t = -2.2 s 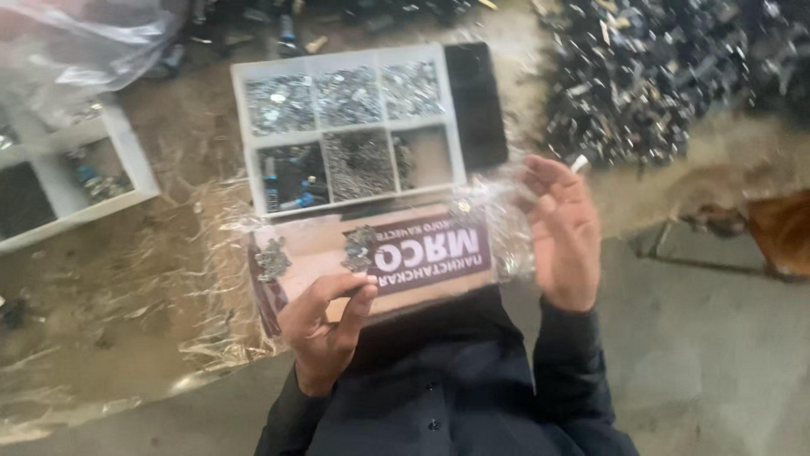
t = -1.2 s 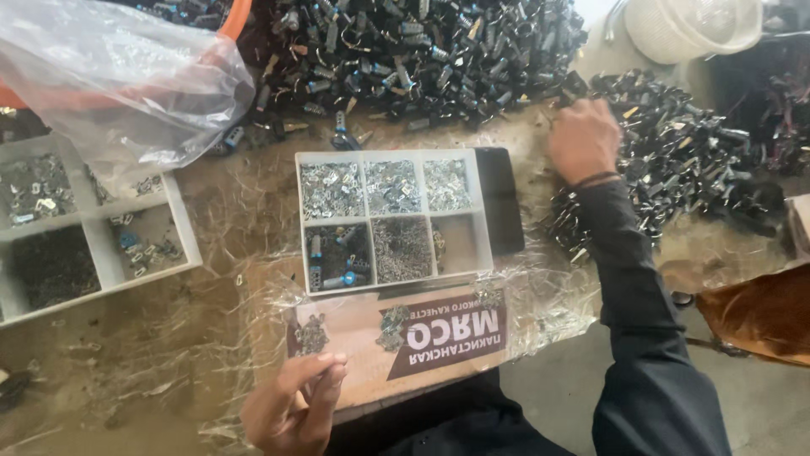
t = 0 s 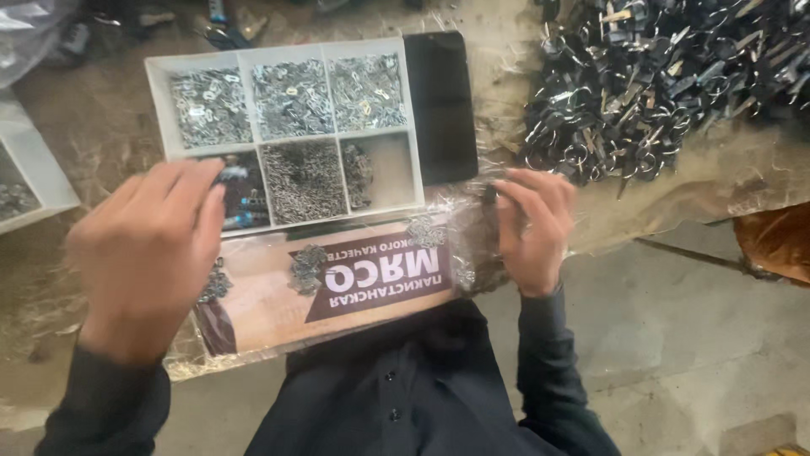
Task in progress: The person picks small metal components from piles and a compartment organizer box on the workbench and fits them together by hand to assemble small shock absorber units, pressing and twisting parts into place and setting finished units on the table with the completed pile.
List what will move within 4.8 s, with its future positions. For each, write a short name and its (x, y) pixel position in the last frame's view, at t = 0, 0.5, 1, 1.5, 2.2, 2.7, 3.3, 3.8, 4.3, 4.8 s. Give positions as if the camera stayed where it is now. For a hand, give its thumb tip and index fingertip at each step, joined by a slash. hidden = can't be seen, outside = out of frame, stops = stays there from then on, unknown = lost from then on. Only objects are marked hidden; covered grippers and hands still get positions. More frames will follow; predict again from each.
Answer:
metal lock cylinder with blue cap: (228, 171) (390, 264) (350, 251) (330, 237) (291, 188) (301, 185) (308, 193) stops
left hand: (212, 204)/(214, 178) (374, 290)/(374, 249) (351, 265)/(328, 223) (338, 249)/(310, 211) (303, 209)/(272, 158) (310, 199)/(281, 166) (322, 206)/(288, 175) (319, 204)/(290, 175) (319, 206)/(293, 173) (320, 211)/(298, 175)
right hand: (504, 198)/(501, 186) (405, 266)/(406, 249) (373, 254)/(373, 232) (344, 245)/(344, 217) (321, 172)/(320, 146) (322, 181)/(318, 168) (328, 176)/(333, 178) (327, 181)/(329, 178) (336, 184)/(333, 178) (335, 191)/(336, 180)

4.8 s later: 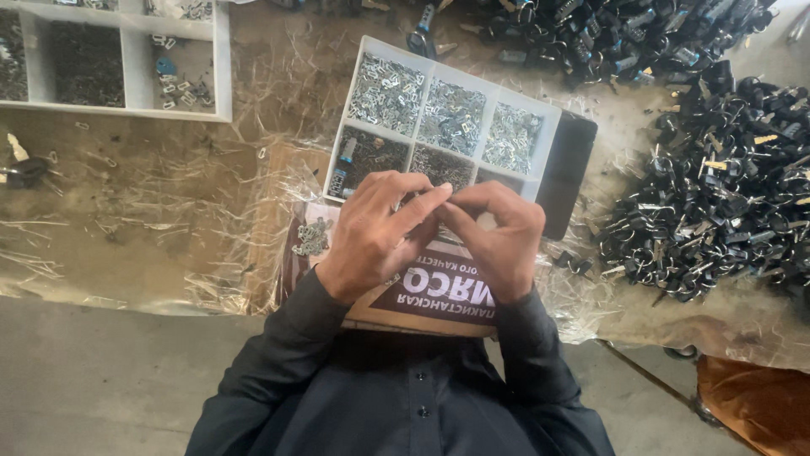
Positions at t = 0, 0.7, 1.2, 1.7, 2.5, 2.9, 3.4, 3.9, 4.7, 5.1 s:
metal lock cylinder with blue cap: (439, 206) (434, 193) (442, 197) (443, 199) (440, 203) (436, 190) (437, 191) (437, 200) stops
left hand: (434, 220)/(445, 186) (431, 207)/(433, 171) (434, 213)/(439, 178) (439, 211)/(440, 178) (441, 217)/(440, 184) (431, 208)/(435, 170) (435, 211)/(437, 173) (430, 209)/(442, 178) stops
right hand: (446, 208)/(452, 200) (449, 193)/(449, 189) (454, 200)/(456, 192) (468, 197)/(472, 184) (455, 203)/(464, 189) (447, 185)/(446, 169) (453, 200)/(451, 196) (450, 208)/(452, 201) (459, 201)/(456, 196) (457, 202)/(457, 200)

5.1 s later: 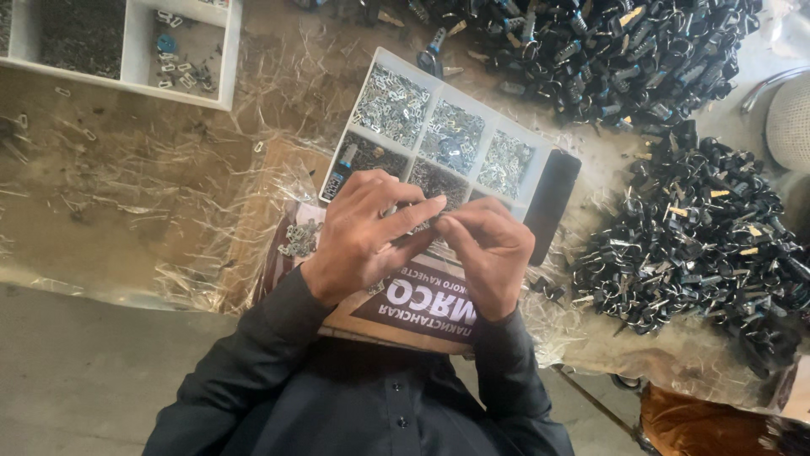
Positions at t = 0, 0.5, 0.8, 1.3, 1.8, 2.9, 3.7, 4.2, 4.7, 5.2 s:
metal lock cylinder with blue cap: (435, 220) (436, 223) (436, 223) (430, 236) (374, 249) (373, 364) (426, 365) (431, 368) (430, 376) (428, 368)
left hand: (432, 233)/(442, 198) (436, 240)/(438, 201) (432, 240)/(437, 201) (430, 254)/(433, 215) (394, 281)/(386, 224) (375, 388)/(380, 343) (416, 379)/(431, 346) (421, 376)/(438, 352) (416, 386)/(435, 359) (418, 378)/(435, 351)
right hand: (447, 221)/(447, 219) (451, 217)/(446, 222) (449, 219)/(446, 224) (449, 251)/(456, 238) (418, 318)/(435, 302) (412, 344)/(426, 341) (433, 356)/(442, 355) (434, 363)/(444, 362) (438, 372)/(434, 358) (408, 358)/(444, 322)

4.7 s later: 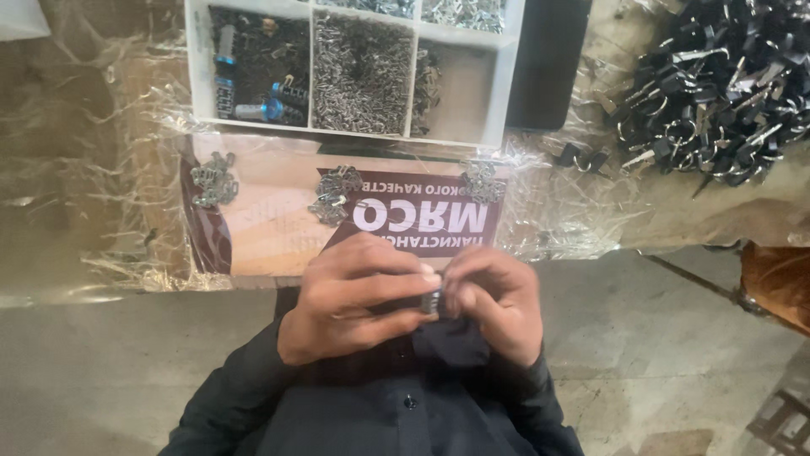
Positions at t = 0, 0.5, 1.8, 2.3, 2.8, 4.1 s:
metal lock cylinder with blue cap: (432, 300) (426, 291) (432, 293) (421, 301) (420, 306) (400, 300)
left hand: (420, 313)/(430, 279) (420, 305)/(426, 270) (422, 314)/(431, 273) (413, 317)/(418, 277) (415, 317)/(420, 286) (395, 316)/(396, 280)
right hand: (451, 290)/(445, 275) (425, 279)/(453, 230) (469, 288)/(473, 288) (433, 298)/(441, 293) (435, 310)/(440, 285) (424, 298)/(434, 298)

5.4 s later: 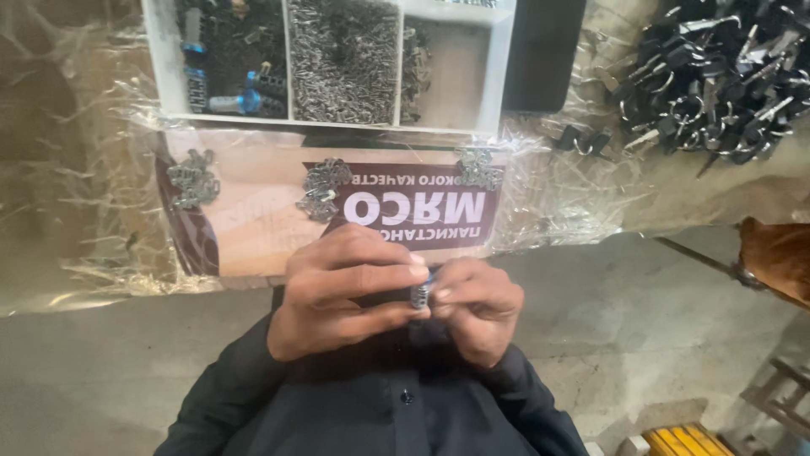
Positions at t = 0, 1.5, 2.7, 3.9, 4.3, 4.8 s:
metal lock cylinder with blue cap: (420, 291) (414, 287) (208, 295) (277, 282) (301, 288) (306, 284)
left hand: (408, 310)/(412, 269) (405, 296)/(412, 266) (238, 315)/(174, 287) (295, 297)/(251, 265) (315, 301)/(279, 267) (319, 285)/(292, 262)
right hand: (436, 309)/(441, 303) (436, 282)/(453, 289) (296, 291)/(290, 259) (359, 273)/(356, 262) (332, 278)/(337, 280) (355, 279)/(337, 278)

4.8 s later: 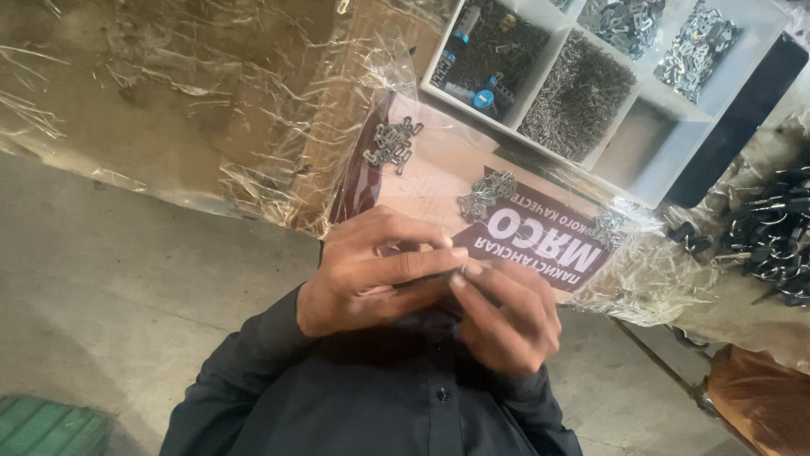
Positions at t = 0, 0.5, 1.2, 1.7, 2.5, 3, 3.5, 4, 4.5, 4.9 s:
metal lock cylinder with blue cap: (449, 276) (365, 243) (458, 283) (471, 283) (542, 277) (550, 279) (520, 272) hidden hidden hidden
black-headed keys on a ring: (690, 238) (690, 238) (690, 238) (690, 238) (672, 289) (571, 284) (543, 269) hidden hidden hidden
left hand: (448, 280)/(460, 254) (378, 270)/(358, 220) (449, 296)/(460, 262) (468, 295)/(478, 259) (522, 282)/(552, 268) (536, 290)/(562, 271) (524, 287)/(538, 258) (468, 240)/(460, 211) (479, 238)/(479, 207) (522, 257)/(537, 230)
right hand: (468, 285)/(461, 279) (388, 244)/(401, 187) (463, 297)/(482, 299) (476, 291)/(491, 279) (660, 278)/(684, 274) (583, 299)/(600, 290) (542, 282)/(558, 267) outside outside (760, 205)/(767, 212)

